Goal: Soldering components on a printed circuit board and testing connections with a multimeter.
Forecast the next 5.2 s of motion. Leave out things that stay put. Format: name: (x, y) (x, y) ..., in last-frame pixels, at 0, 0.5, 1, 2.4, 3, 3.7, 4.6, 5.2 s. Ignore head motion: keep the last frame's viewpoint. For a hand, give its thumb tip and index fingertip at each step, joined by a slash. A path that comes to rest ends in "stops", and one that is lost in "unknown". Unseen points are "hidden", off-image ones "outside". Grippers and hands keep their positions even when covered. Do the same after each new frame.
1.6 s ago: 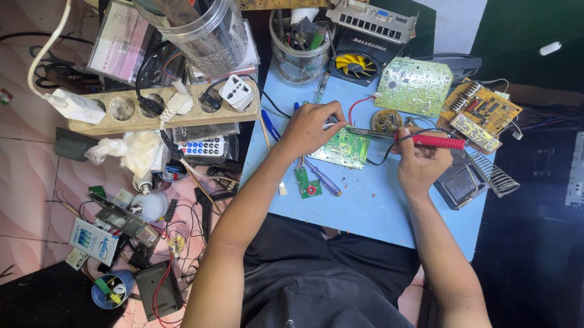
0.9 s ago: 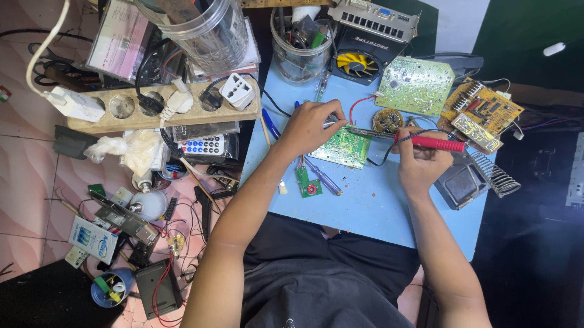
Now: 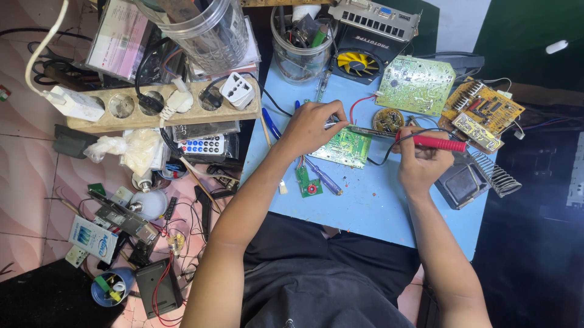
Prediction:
red-handled soldering iron: (415, 139) (415, 139) (415, 140) (413, 142) (413, 143) (412, 142) (408, 158) (407, 157)
right hand: (405, 129)/(412, 134) (404, 129)/(411, 134) (403, 128)/(410, 133) (402, 132)/(412, 137) (404, 133)/(415, 138) (402, 133)/(412, 137) (395, 155)/(405, 152) (393, 155)/(403, 149)

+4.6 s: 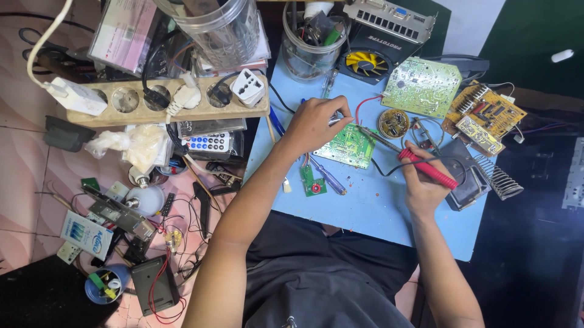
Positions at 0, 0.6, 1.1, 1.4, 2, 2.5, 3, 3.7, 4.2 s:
right hand: (402, 156)/(412, 154) (399, 156)/(409, 151) (400, 153)/(408, 148) (403, 154)/(411, 149) (404, 152)/(410, 148) (428, 149)/(421, 150) (434, 148)/(419, 146) (408, 153)/(419, 150) (414, 153)/(418, 150)

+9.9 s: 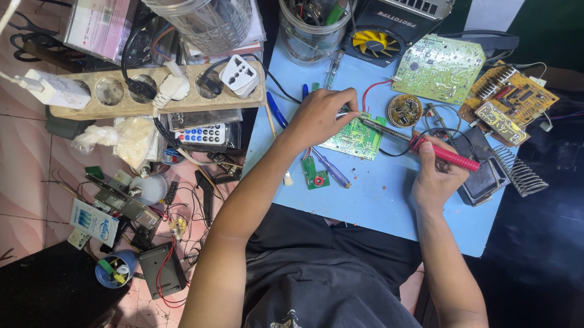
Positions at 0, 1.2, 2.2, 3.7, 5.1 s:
red-handled soldering iron: (426, 146) (427, 146) (427, 145) (426, 146) (432, 127)
right hand: (426, 144)/(428, 138) (426, 144)/(428, 138) (426, 143)/(426, 138) (425, 144)/(428, 139) (429, 120)/(428, 120)

